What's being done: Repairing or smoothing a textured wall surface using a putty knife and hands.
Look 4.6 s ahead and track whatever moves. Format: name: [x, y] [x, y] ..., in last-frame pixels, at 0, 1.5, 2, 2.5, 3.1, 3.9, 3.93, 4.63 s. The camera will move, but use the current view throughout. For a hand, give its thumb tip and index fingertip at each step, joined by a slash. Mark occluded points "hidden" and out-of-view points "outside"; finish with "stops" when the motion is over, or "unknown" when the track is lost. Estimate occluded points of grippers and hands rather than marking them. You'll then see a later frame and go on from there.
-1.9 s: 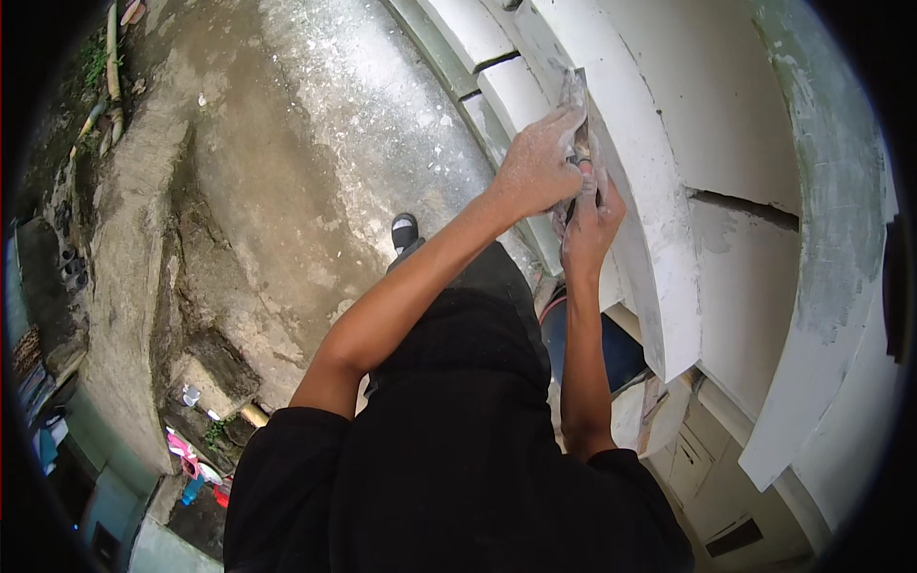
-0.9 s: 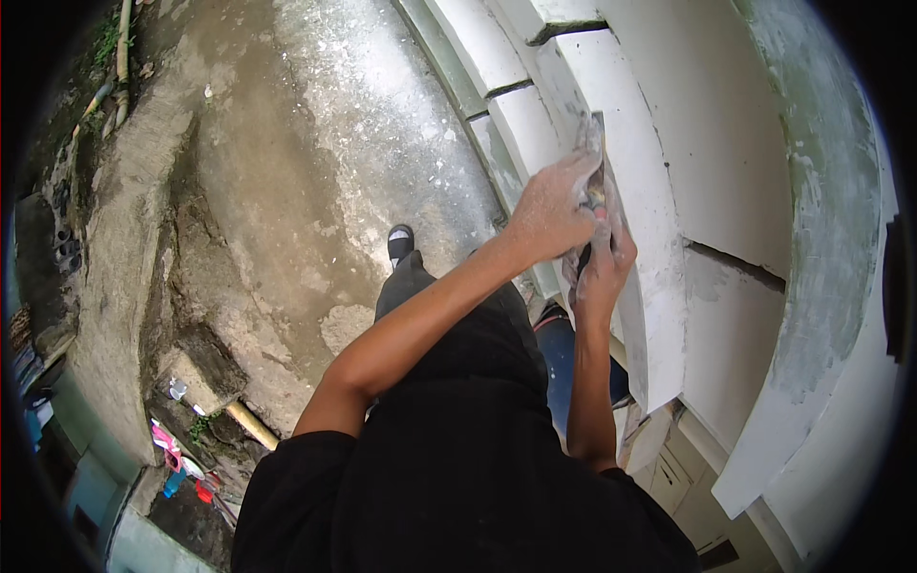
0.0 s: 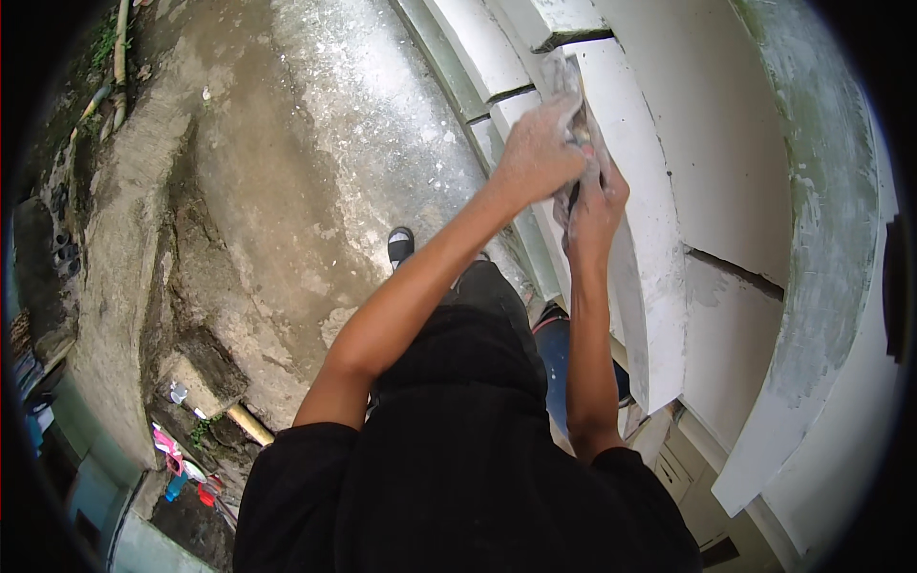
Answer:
metal putty knife with black handle: [582, 135] [601, 207] [597, 204] [595, 233] [593, 249] [599, 236] [600, 238] [576, 165]
left hand: [585, 155]/[581, 116] [581, 233]/[595, 185] [578, 221]/[594, 179] [578, 250]/[592, 208] [575, 263]/[591, 217] [576, 250]/[591, 201] [577, 255]/[593, 206] [571, 182]/[573, 138]
right hand: [589, 159]/[577, 151] [601, 231]/[599, 210] [597, 223]/[593, 206] [592, 251]/[584, 235] [593, 265]/[591, 242] [588, 248]/[586, 226] [591, 254]/[590, 232] [576, 186]/[582, 159]

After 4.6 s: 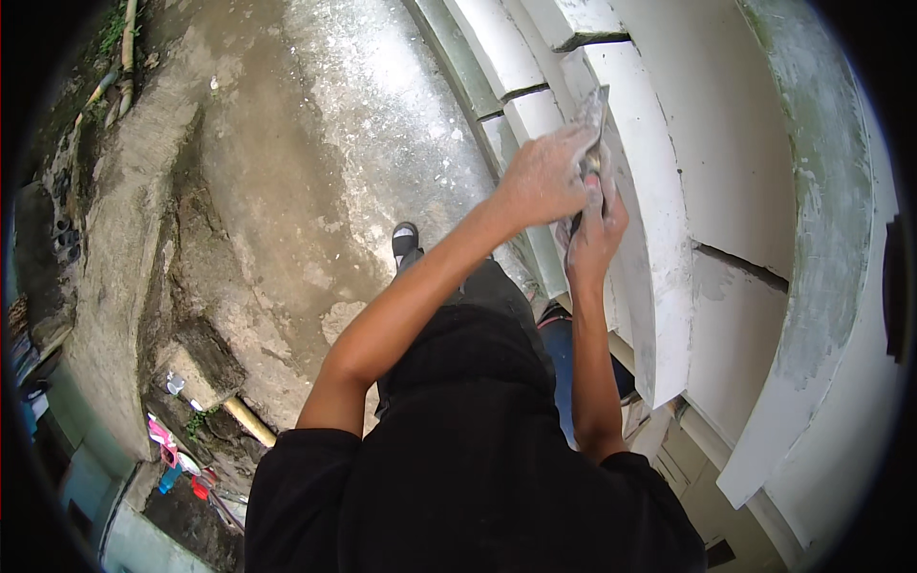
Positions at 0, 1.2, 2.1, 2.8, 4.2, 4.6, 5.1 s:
metal putty knife with black handle: [593, 160] [597, 154] [613, 229] [605, 218] [605, 206] stops
left hand: [588, 176]/[591, 135] [592, 177]/[597, 131] [592, 246]/[608, 199] [584, 233]/[607, 186] [587, 228]/[601, 181] [588, 223]/[602, 176] [591, 218]/[603, 178]
right hand: [594, 179]/[598, 155] [592, 174]/[597, 152] [612, 237]/[593, 236] [605, 223]/[583, 224] [601, 214]/[594, 204] [598, 210]/[588, 201] [597, 206]/[584, 203]

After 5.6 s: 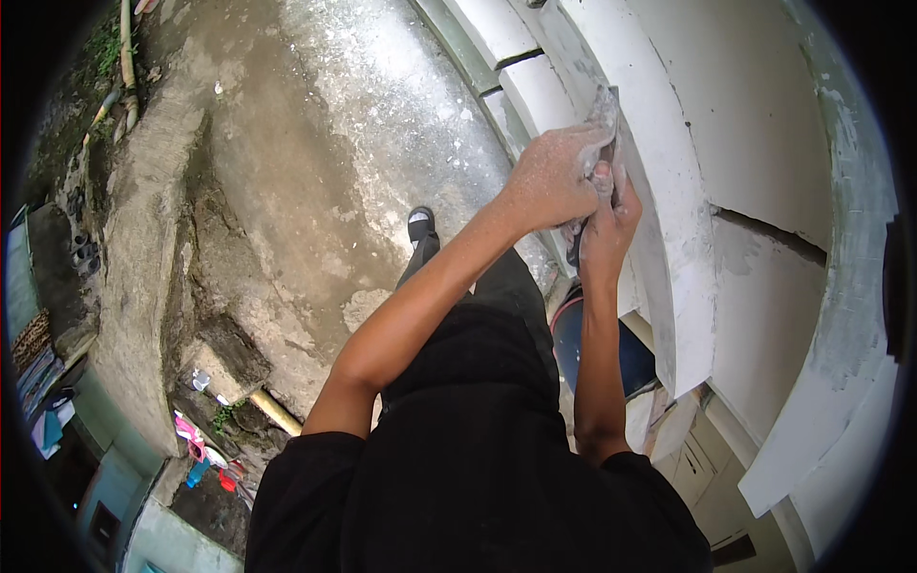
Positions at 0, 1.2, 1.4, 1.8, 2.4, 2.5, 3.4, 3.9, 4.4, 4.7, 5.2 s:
metal putty knife with black handle: [606, 159] [618, 230] [605, 166] [622, 231] [604, 220] [627, 276] [630, 233] [623, 274] [624, 248] [624, 267] [608, 240]
left hand: [592, 176]/[605, 134] [598, 251]/[617, 204] [594, 192]/[605, 148] [605, 247]/[623, 206] [581, 236]/[600, 191] [603, 295]/[624, 245] [613, 255]/[633, 209] [601, 295]/[628, 251] [604, 270]/[622, 227] [602, 280]/[622, 238] [595, 256]/[609, 218]
right hand: [602, 164]/[591, 157] [615, 238]/[605, 217] [601, 181]/[590, 165] [615, 240]/[605, 225] [598, 229]/[588, 212] [625, 290]/[617, 270] [628, 249]/[613, 237] [619, 281]/[606, 269] [620, 257]/[610, 242] [618, 271]/[617, 248] [600, 242]/[596, 226]

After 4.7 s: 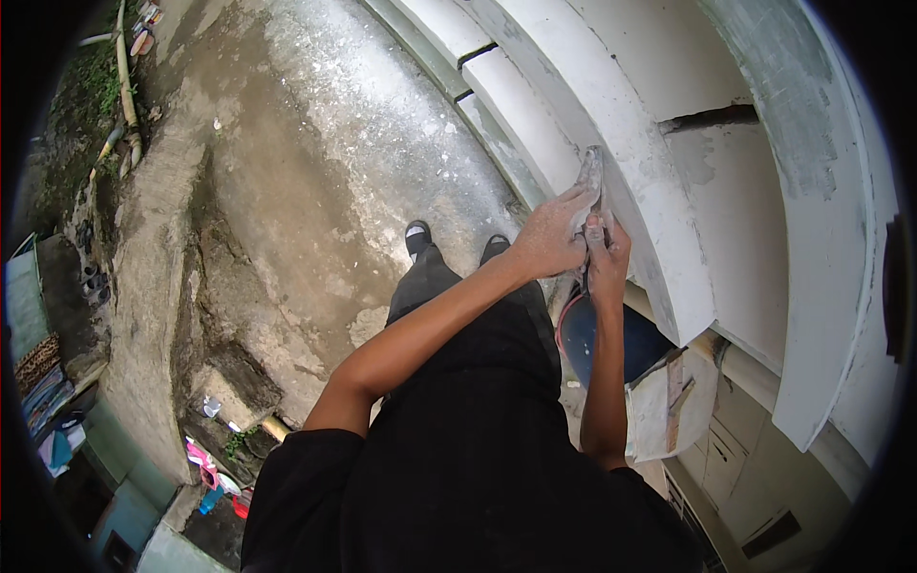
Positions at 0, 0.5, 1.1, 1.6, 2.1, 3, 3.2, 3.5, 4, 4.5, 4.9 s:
metal putty knife with black handle: [595, 211] [574, 188] [573, 187] [574, 191] [574, 181] [575, 171] [573, 137] [586, 181] [548, 149] [518, 104] [535, 100]
left hand: [575, 227]/[588, 183] [565, 205]/[571, 168] [562, 205]/[569, 170] [561, 206]/[572, 170] [559, 198]/[570, 152] [557, 188]/[575, 144] [554, 164]/[567, 114] [553, 206]/[569, 158] [523, 168]/[535, 126] [504, 128]/[510, 90] [521, 116]/[526, 78]
right hand: [588, 212]/[586, 196] [566, 190]/[562, 180] [564, 187]/[562, 178] [564, 195]/[561, 186] [567, 182]/[561, 174] [571, 173]/[559, 175] [569, 147]/[559, 158] [586, 187]/[574, 205] [544, 159]/[536, 161] [515, 110]/[511, 114] [524, 94]/[519, 99]

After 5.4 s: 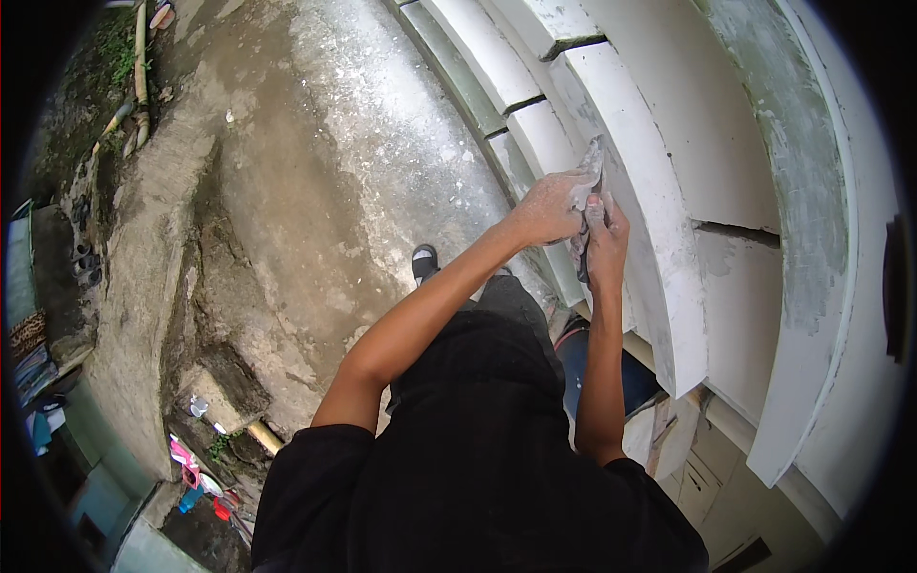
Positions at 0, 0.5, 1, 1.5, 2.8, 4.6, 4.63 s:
metal putty knife with black handle: [596, 193] [591, 179] [595, 168] [594, 159] [580, 148] stops
left hand: [574, 212]/[589, 173] [571, 194]/[585, 151] [571, 181]/[585, 139] [576, 173]/[589, 133] [573, 161]/[579, 127] [572, 150]/[576, 119] [574, 153]/[578, 121]
right hand: [591, 198]/[582, 196] [582, 175]/[577, 168] [587, 169]/[578, 173] [588, 159]/[577, 157] [575, 155]/[566, 154] [580, 143]/[571, 139] [584, 143]/[576, 138]

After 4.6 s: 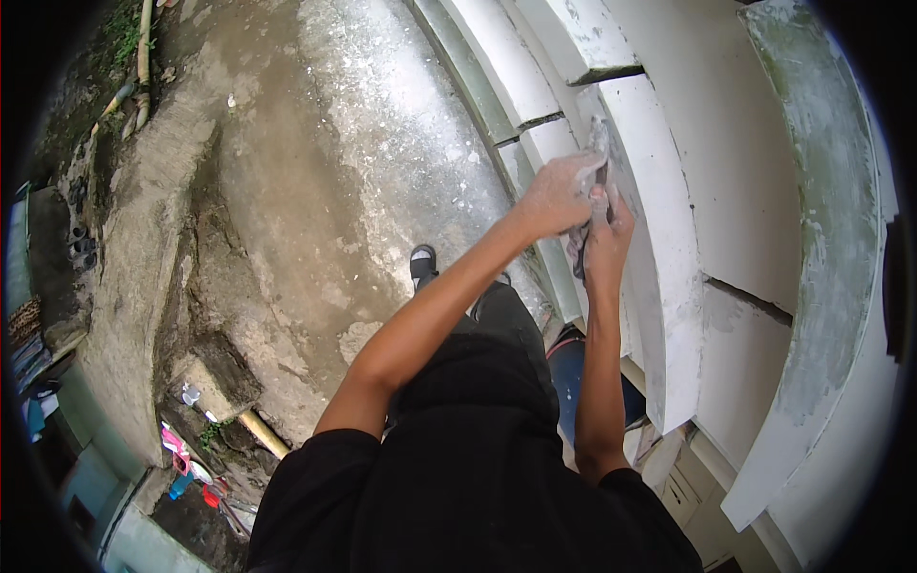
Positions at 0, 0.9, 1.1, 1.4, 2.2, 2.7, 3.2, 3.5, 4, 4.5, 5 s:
metal putty knife with black handle: [600, 183] [589, 183] [588, 195] [586, 178] [578, 156] [610, 188] [632, 201] [668, 193] [693, 191] [702, 227] [696, 227]
left hand: [589, 188]/[596, 152] [577, 190]/[582, 150] [587, 194]/[591, 159] [584, 175]/[590, 140] [569, 165]/[572, 126] [393, 178]/[390, 155] outside [594, 25]/outside [624, 99]/[566, 65] [638, 133]/[586, 106] [624, 94]/[571, 74]
right hand: [602, 182]/[593, 173] [588, 185]/[579, 183] [589, 191]/[580, 185] [580, 172]/[569, 171] [574, 161]/[561, 160] [599, 190]/[593, 192] [610, 210]/[616, 211] [650, 197]/[660, 181] [675, 188]/[671, 190] [688, 224]/[692, 211] [687, 235]/[680, 234]

